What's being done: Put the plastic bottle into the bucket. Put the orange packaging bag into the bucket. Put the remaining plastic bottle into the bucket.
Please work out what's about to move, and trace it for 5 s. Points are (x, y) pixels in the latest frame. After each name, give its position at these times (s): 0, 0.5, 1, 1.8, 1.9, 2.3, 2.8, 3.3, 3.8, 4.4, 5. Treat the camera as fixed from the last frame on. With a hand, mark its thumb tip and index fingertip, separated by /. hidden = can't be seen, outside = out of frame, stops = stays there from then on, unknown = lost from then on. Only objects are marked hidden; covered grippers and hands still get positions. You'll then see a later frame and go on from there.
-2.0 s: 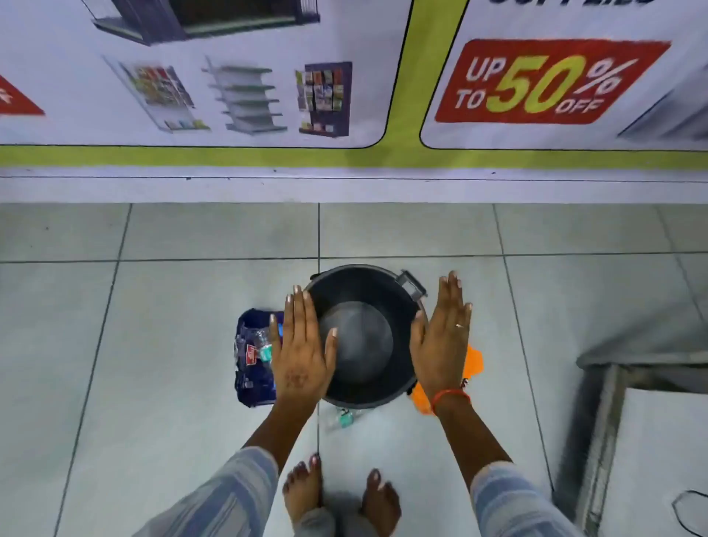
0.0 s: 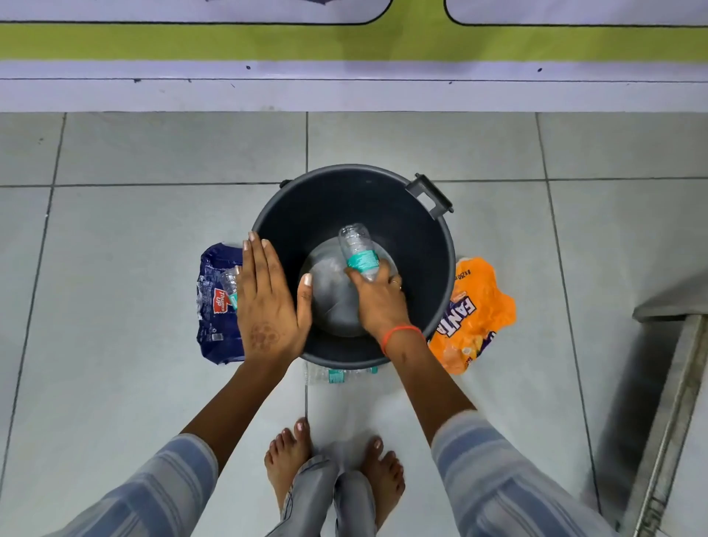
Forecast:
clear plastic bottle with teal label: (362, 259) (358, 282) (358, 282) hidden hidden hidden hidden hidden hidden hidden hidden
orange Fanta packaging bag: (469, 313) (475, 309) (479, 296) (363, 269) stops
clear plastic bottle with teal label: (338, 375) (338, 375) (338, 375) (338, 375) (338, 375) (338, 375) (341, 364) (289, 419) (347, 286) (298, 283) (298, 283)
clear plastic bottle with teal label: hidden hidden hidden hidden hidden hidden hidden hidden hidden (274, 323) (217, 277)
left hand: (303, 274)/(263, 242) (308, 274)/(265, 241) (307, 275)/(265, 239) (281, 268)/(257, 236) (284, 268)/(258, 236) (284, 268)/(257, 236) (285, 271)/(256, 236) (293, 269)/(256, 236) (270, 280)/(245, 252) (259, 308)/(228, 296) (230, 280)/(198, 277)
right hand: (358, 295)/(343, 265) (430, 315)/(451, 298) (454, 326)/(455, 312) (350, 305)/(345, 282) (348, 286)/(346, 262) (317, 397)/(308, 381) (336, 366)/(332, 350) (302, 457)/(289, 394) (352, 309)/(347, 254) (387, 262)/(424, 221) (389, 259)/(427, 219)

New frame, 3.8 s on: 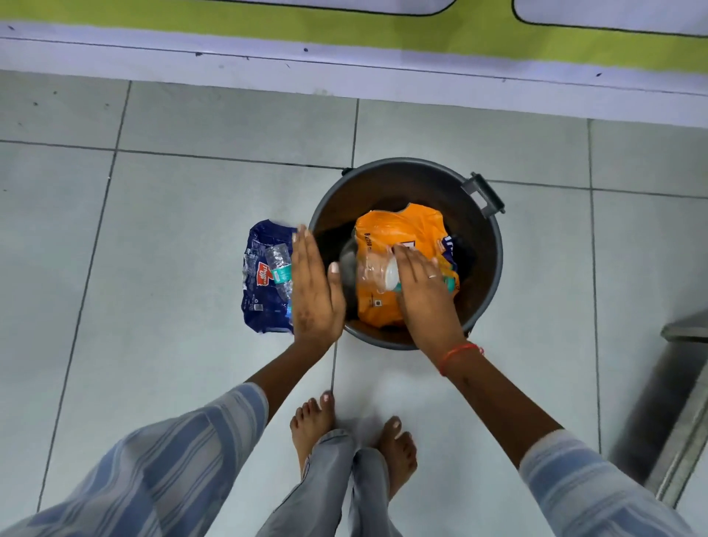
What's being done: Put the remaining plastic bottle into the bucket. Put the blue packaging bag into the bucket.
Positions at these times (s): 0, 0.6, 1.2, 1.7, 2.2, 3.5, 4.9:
clear plastic bottle with teal label: (403, 275) (361, 267) (361, 267) (361, 267) (361, 267) (361, 267) hidden
clear plastic bottle with teal label: hidden (309, 301) (271, 252) (398, 279) (398, 279) (398, 279) hidden
clear plastic bottle with teal label: (282, 271) (282, 271) (282, 271) (282, 271) (285, 272) (372, 252) hidden
dark blue packaging bag: (271, 278) (271, 278) (271, 278) (271, 278) (271, 278) (280, 278) (387, 244)
left hand: (331, 261)/(308, 233) (301, 285)/(272, 271) (290, 258)/(260, 251) (357, 254)/(312, 220) (301, 288)/(274, 287) (299, 297)/(271, 279) (418, 305)/(415, 284)
right hand: (399, 296)/(401, 245) (436, 256)/(476, 221) (439, 253)/(479, 220) (443, 253)/(479, 220) (440, 254)/(479, 219) (444, 258)/(479, 219) (464, 253)/(470, 216)

